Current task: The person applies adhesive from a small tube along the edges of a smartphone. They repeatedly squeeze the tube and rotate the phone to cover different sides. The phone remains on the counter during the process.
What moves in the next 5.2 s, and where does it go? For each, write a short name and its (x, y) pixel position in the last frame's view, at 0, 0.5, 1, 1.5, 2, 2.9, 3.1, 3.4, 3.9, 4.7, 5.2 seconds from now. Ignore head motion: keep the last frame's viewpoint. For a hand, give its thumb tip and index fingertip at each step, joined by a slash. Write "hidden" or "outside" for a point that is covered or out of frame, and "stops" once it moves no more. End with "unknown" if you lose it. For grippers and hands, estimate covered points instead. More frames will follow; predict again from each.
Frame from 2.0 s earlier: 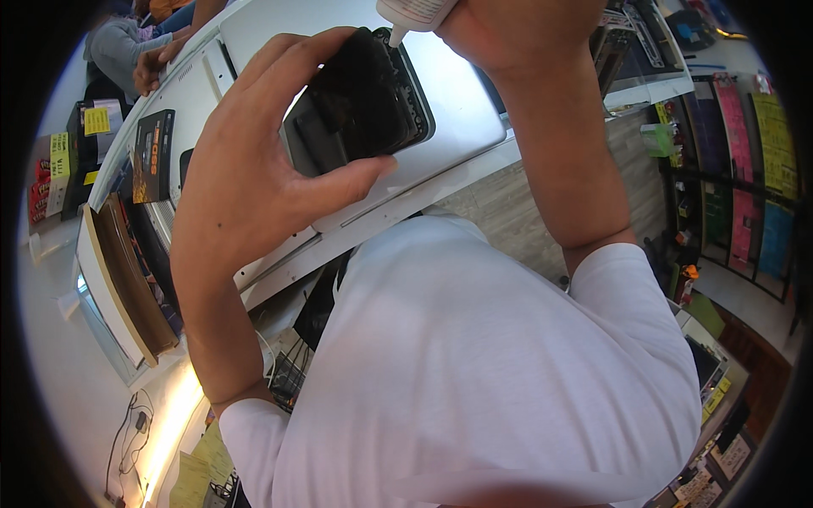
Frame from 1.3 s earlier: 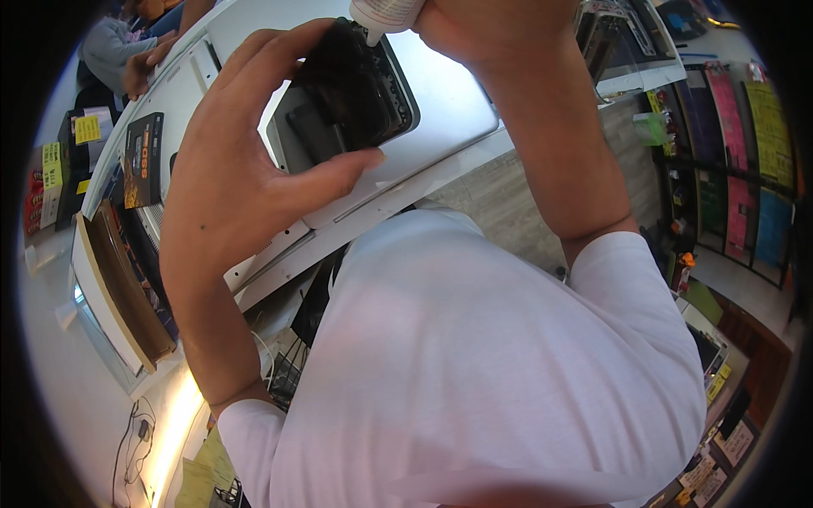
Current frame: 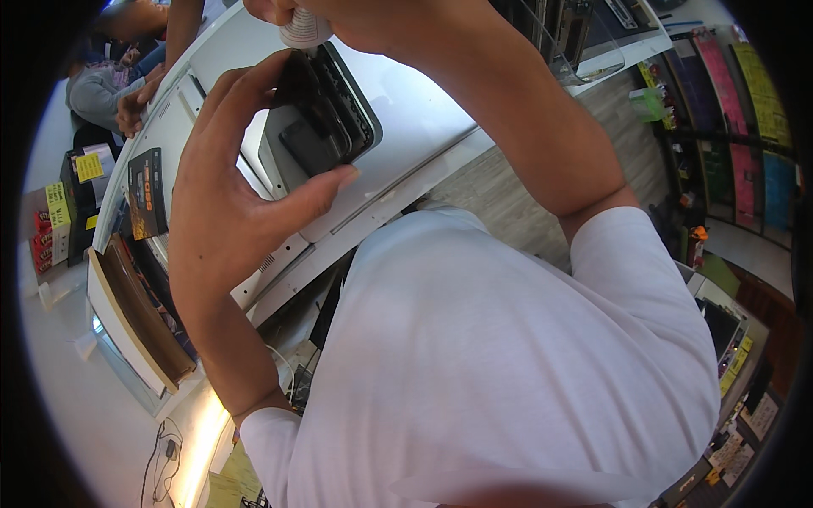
teal smartphone with loose black screen: (315, 119) (310, 111) (302, 106) (301, 93) (290, 147) (294, 136) (294, 137) (290, 136) (294, 136) (317, 104) (318, 89)
white adhesive tube: (306, 25) (315, 34) (320, 44) (311, 56) (278, 79) (353, 56) (348, 55) (347, 54) (344, 58) (391, 45) (399, 43)
left hand: (340, 188)/(289, 63) (332, 175)/(279, 51) (335, 151)/(281, 49) (335, 124)/(274, 46) (369, 10)/(330, 74) (302, 120)/(289, 60) (298, 116)/(291, 63) (299, 108)/(291, 68) (307, 110)/(286, 66) (324, 199)/(301, 132) (324, 184)/(308, 115)

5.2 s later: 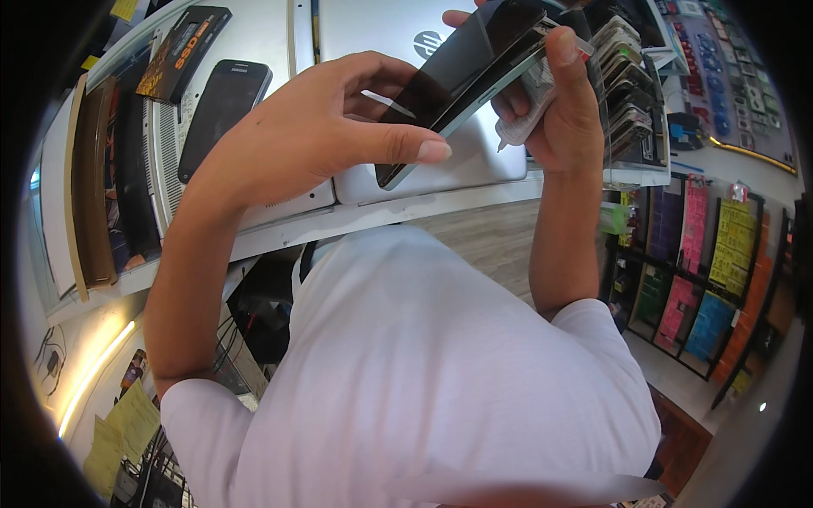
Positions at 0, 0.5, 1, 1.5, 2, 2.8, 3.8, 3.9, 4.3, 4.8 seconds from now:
teal smartphone with loose black screen: (462, 76) (503, 62) (495, 62) (496, 59) (498, 51) (495, 46) (500, 49) (499, 50) (503, 51) outside
white adhesive tube: (539, 91) (673, 145) (639, 106) (639, 91) (642, 62) (661, 22) (677, 31) (671, 36) (678, 48) (578, 160)
left hand: (445, 155)/(411, 86) (479, 147)/(434, 82) (489, 137)/(424, 68) (514, 145)/(426, 61) (507, 137)/(421, 55) (489, 123)/(418, 57) (494, 131)/(427, 61) (490, 133)/(424, 63) (488, 131)/(430, 67) (434, 72)/(388, 19)

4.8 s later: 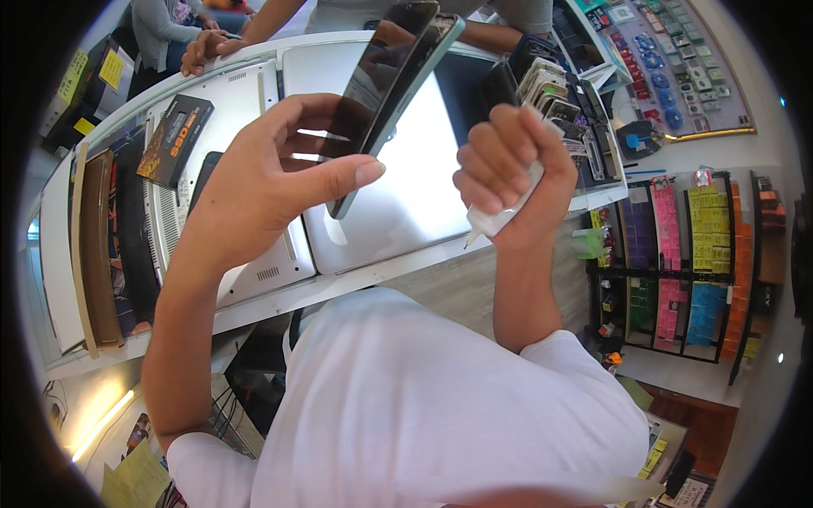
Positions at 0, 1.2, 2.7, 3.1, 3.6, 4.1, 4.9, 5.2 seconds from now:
teal smartphone with loose black screen: (386, 91) (410, 192) (411, 168) (411, 166) (389, 186) (376, 183) (374, 184) (375, 191)
white adhesive tube: (506, 206) (516, 102) (574, 143) (562, 139) (503, 101) (426, 137) (438, 154) (426, 161)
left hand: (375, 165)/(340, 114) (301, 180)/(373, 107) (301, 164)/(380, 84) (301, 159)/(379, 78) (291, 172)/(357, 102) (283, 155)/(364, 116) (266, 146)/(334, 72) (267, 172)/(333, 108)
right hand: (533, 111)/(535, 159) (540, 14)/(501, 77) outside/(475, 52) outside/(498, 39) (448, 19)/(412, 77) (400, 181)/(347, 190) (421, 204)/(354, 197) (422, 212)/(356, 206)

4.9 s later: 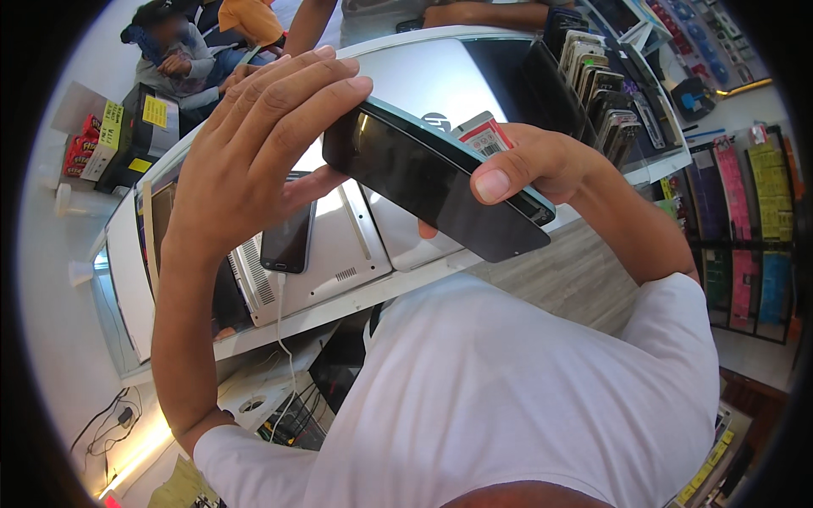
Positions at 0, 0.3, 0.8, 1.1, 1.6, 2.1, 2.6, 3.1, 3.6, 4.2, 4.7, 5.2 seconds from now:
teal smartphone with loose black screen: (432, 175) (435, 181) (437, 184) (436, 181) (453, 166) (462, 136) (468, 128) (473, 106) (485, 76) (485, 72) (472, 84) (487, 165)
white adhesive tube: (485, 140) (479, 147) (481, 149) (481, 145) (497, 122) (614, 55) (539, 52) (616, 62) (747, 123) (708, 100) (779, 205) (509, 106)
left hand: (327, 154)/(371, 82) (333, 177)/(379, 113) (352, 189)/(400, 130) (349, 185)/(402, 122) (350, 160)/(402, 115) (329, 138)/(382, 74) (333, 134)/(384, 61) (347, 121)/(426, 35) (345, 103)/outside (351, 102)/outside (343, 108)/(409, 13) (367, 148)/(434, 104)
right hand: (473, 189)/(416, 189) (479, 196)/(421, 197) (481, 192)/(430, 201) (481, 184)/(431, 199) (499, 141)/(441, 168) unknown

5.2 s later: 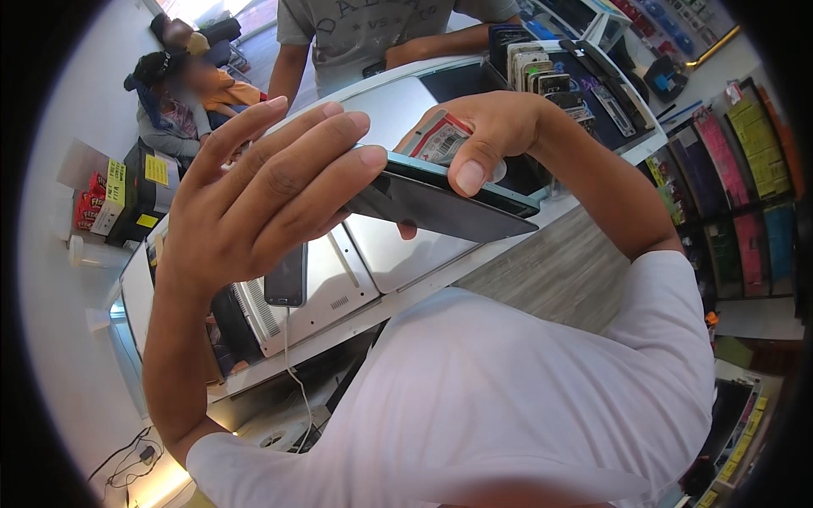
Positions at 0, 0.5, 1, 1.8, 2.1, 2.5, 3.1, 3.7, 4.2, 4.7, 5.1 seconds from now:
teal smartphone with loose black screen: (429, 197) (412, 188) (397, 130) (416, 152) (413, 162) (430, 180) (429, 182) (434, 179) (433, 175) (437, 178) (441, 178)
white adhesive tube: (442, 142) (428, 144) (445, 129) (468, 174) (497, 147) (487, 155) (486, 149) (539, 89) (461, 145) (432, 152) (411, 121)
left hand: (335, 199)/(363, 160) (320, 176)/(369, 144) (373, 158)/(312, 64) (452, 197)/(399, 113) (451, 207)/(400, 125) (457, 222)/(418, 137) (461, 222)/(417, 138) (464, 223)/(416, 138) (466, 218)/(416, 136) (470, 220)/(421, 138) (475, 224)/(423, 137)
right hand: (451, 191)/(410, 194) (438, 202)/(368, 188) (419, 186)/(374, 128) (436, 235)/(403, 145) (463, 208)/(431, 113) (461, 226)/(416, 131) (465, 221)/(421, 127) outside/(501, 49) outside/(424, 94) (354, 0)/(381, 96) (314, 8)/(360, 68)

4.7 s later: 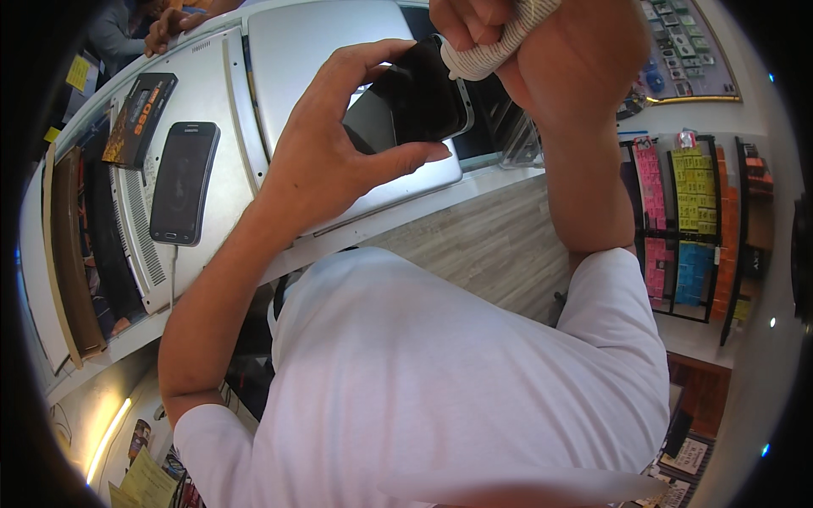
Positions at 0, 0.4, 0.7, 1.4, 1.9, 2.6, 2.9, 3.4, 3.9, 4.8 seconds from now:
teal smartphone with loose black screen: (409, 102) (414, 103) (409, 101) (406, 100) (403, 101) (395, 110) (393, 108) (398, 106) stops
white adhesive tube: (498, 41) (452, 5) outside (500, 56) (489, 70) (461, 66) (462, 71) (438, 54) (426, 42) (419, 22)
left hand: (433, 161)/(407, 50) (438, 167)/(408, 51) (437, 166)/(405, 50) (433, 160)/(401, 48) (432, 152)/(400, 48) (426, 149)/(383, 48) (425, 147)/(380, 51) (428, 149)/(387, 48) stops

